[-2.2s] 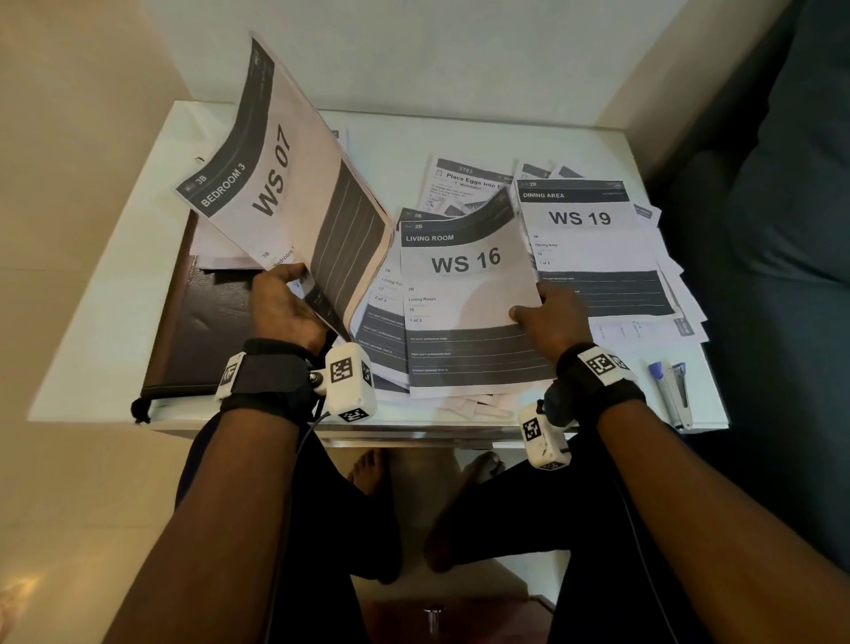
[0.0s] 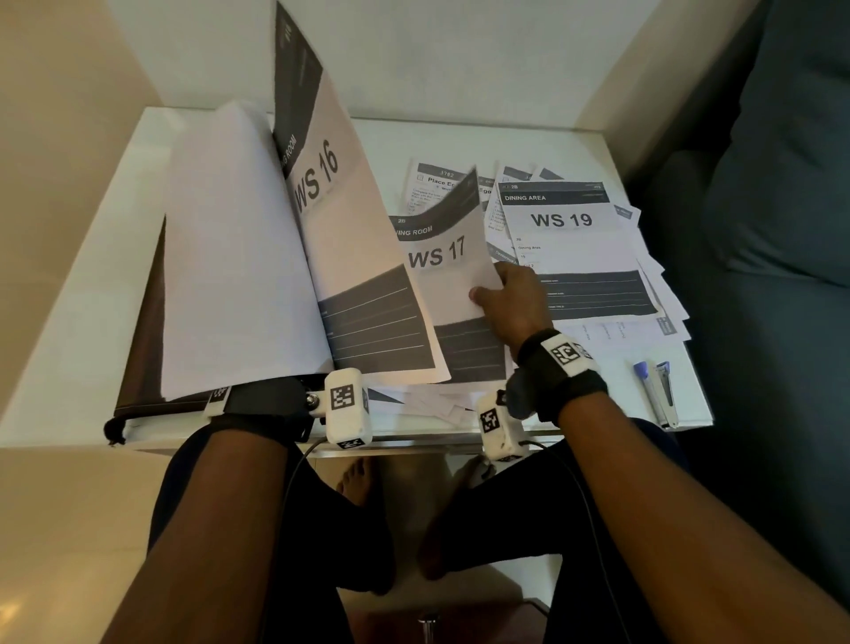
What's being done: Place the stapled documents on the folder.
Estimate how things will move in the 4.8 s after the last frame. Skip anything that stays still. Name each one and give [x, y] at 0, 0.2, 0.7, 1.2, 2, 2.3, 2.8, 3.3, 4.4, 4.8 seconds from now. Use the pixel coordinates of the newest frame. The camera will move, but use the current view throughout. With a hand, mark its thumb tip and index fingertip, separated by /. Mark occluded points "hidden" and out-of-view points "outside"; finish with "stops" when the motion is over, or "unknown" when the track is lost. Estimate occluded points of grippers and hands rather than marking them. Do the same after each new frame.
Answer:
WS 07 paper stack: hidden hidden hidden [377, 208] [441, 225] [449, 207] [433, 278] [406, 252] [384, 257] [388, 259]
WS 17 sheet: [449, 285] [442, 250] [395, 257] hidden hidden hidden hidden hidden hidden hidden
WS 19 sheet: [571, 248] [571, 248] [571, 248] [571, 248] [571, 248] [571, 248] [571, 248] [566, 253] [503, 232] [408, 223]
right hand: [476, 288]/[479, 275] [484, 250]/[474, 242] [408, 243]/[393, 214] [474, 225]/[451, 234] [491, 284]/[502, 257] [496, 276]/[503, 263] [580, 213]/[557, 249] [577, 266]/[631, 252] [541, 214]/[526, 209] [446, 262]/[439, 246]

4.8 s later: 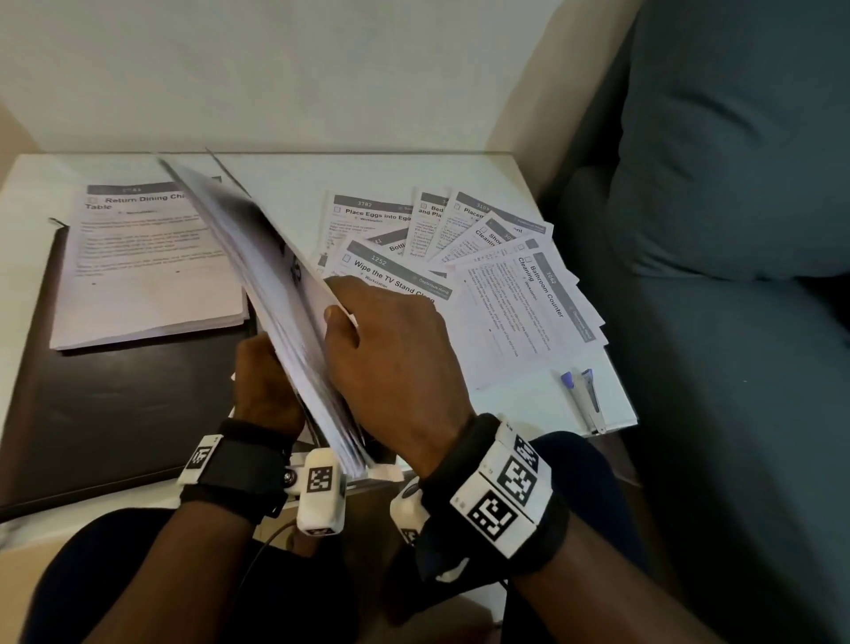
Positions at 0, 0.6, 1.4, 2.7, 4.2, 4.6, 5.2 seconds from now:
WS 07 paper stack: [295, 304] [298, 309] [289, 221] [48, 207] hidden hidden [184, 235]
WS 19 sheet: [299, 272] [358, 289] hidden hidden hidden hidden hidden
Wipe the TV Stand instruction sheet: [385, 281] [385, 281] [385, 281] [295, 311] [293, 348] stops
right hand: [340, 312]/[332, 295] [344, 293]/[344, 291] [358, 278]/[354, 266] [313, 217]/[303, 211] unknown

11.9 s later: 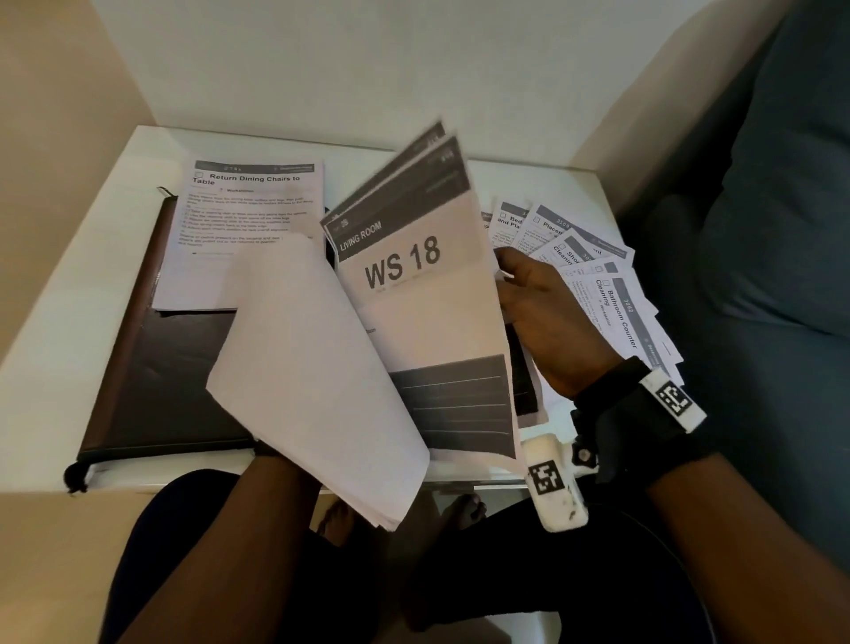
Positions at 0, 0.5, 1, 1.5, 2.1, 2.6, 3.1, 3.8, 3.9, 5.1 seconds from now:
WS 07 paper stack: [352, 359] [330, 337] [387, 288] [447, 228] [465, 255] [351, 208] [292, 197] [287, 206] [288, 202] [253, 205]
WS 18 sheet: [425, 305] [385, 298] [440, 286] hidden hidden hidden hidden hidden hidden hidden
Bathroom Counter Cleaning instruction sheet: [611, 319] [611, 319] [611, 319] [611, 319] [611, 319] [611, 319] [596, 317] [594, 334] stops
Place Eggs instruction sheet: hidden [451, 220] [451, 220] [451, 220] [451, 220] [451, 220] [451, 220] [440, 218] [442, 216] [440, 246]
right hand: [479, 283]/[462, 268] [419, 346]/[403, 295] [423, 361]/[458, 290] [514, 301]/[517, 267] [507, 318]/[515, 300] [566, 301]/[595, 288] [571, 320]/[605, 302] [477, 241]/[470, 231] [481, 227]/[478, 222] [476, 257]/[460, 241]

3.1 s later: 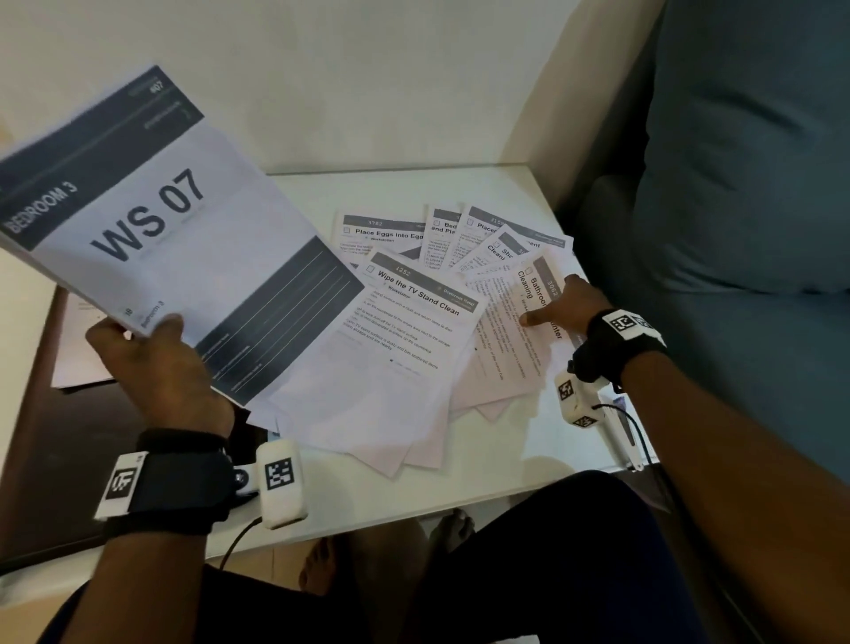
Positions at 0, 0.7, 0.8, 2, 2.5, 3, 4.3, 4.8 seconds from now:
WS 07 paper stack: [179, 246] [183, 254] [183, 250] [139, 260] hidden hidden [270, 258] [270, 255]
Wipe the TV Stand instruction sheet: [385, 352] [385, 352] [385, 352] [388, 364] [410, 367] hidden [402, 272] [394, 274]
Bathroom Counter Cleaning instruction sheet: [505, 332] [495, 356] stops
Shoe Counter Surface Cleaning instruction sheet: [494, 252] [494, 252] [494, 252] [494, 252] [462, 246] [476, 254] [495, 252] [410, 258]
Place Eggs instruction sheet: [377, 236] [369, 236] [370, 234] [369, 267] [368, 282] [368, 282] hidden hidden
left hand: [181, 310]/[135, 310] [175, 311]/[133, 311] [174, 309]/[131, 308] [132, 320]/[109, 309] unknown
right hand: [516, 321]/[550, 296] [411, 254]/[404, 245] [412, 240]/[410, 234] [407, 272]/[389, 258] [472, 262]/[479, 240] unknown

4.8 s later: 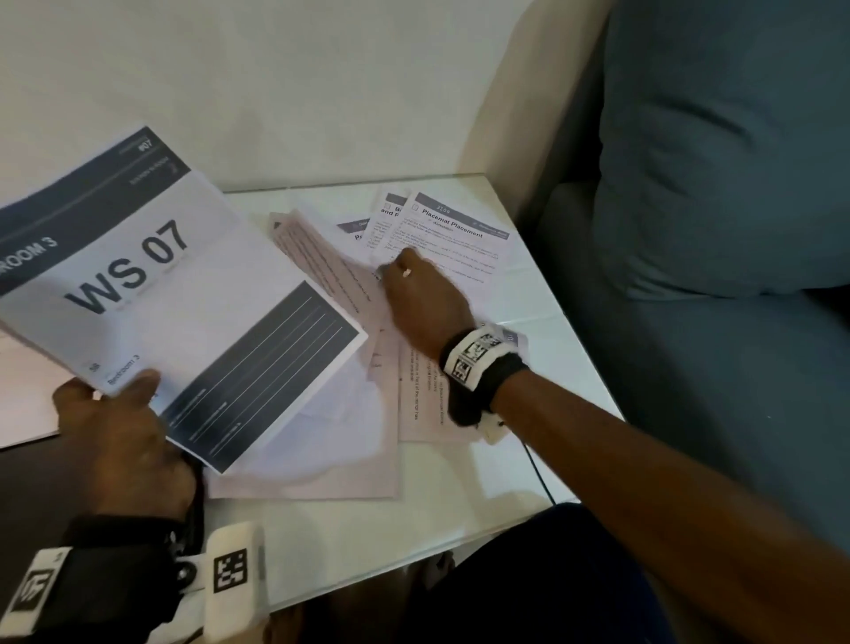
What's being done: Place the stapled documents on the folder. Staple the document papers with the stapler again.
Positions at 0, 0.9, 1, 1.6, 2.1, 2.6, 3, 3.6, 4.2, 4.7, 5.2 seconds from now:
WS 07 paper stack: [188, 293] [186, 287] [238, 264] [323, 314] [329, 322] [319, 332] [375, 434] [397, 429] [428, 438] [397, 465] [404, 458]
Wipe the TV Stand instruction sheet: [339, 305] [326, 288] [326, 288] [326, 288] [326, 288] [326, 288] [326, 288] [326, 288] hidden hidden hidden
Shoe Counter Surface Cleaning instruction sheet: [365, 279] [398, 233] [398, 233] [398, 233] [398, 233] [398, 233] [398, 233] [398, 233] hidden hidden hidden
small blue and silver stapler: [596, 450] [596, 450] [596, 450] [596, 450] [596, 450] [596, 450] [596, 450] [596, 450] [596, 450] [596, 450] [598, 408]
right hand: [393, 292]/[389, 284] [381, 266]/[400, 225] [373, 268]/[382, 230] [379, 348]/[390, 292] [398, 362]/[412, 309] [392, 371]/[401, 348] [450, 451]/[451, 402] [506, 381]/[488, 362] [536, 364]/[515, 340] [571, 401]/[578, 392] [574, 401]/[569, 387]

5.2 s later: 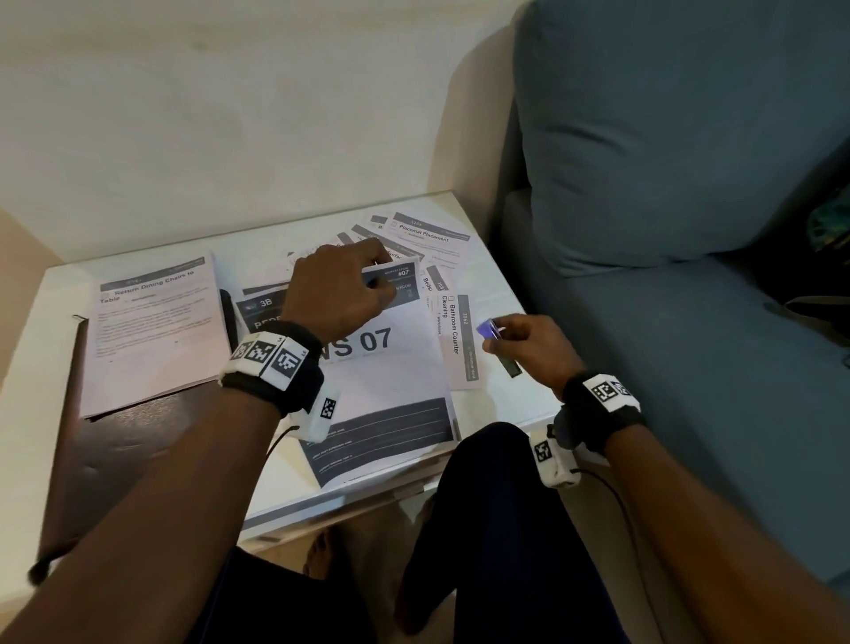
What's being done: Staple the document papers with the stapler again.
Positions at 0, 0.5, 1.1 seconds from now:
WS 07 paper stack: [361, 372] [354, 366] [341, 382]
small blue and silver stapler: [499, 344] [452, 280] [431, 276]
right hand: [487, 343]/[485, 334] [438, 283]/[433, 264] [414, 276]/[404, 261]

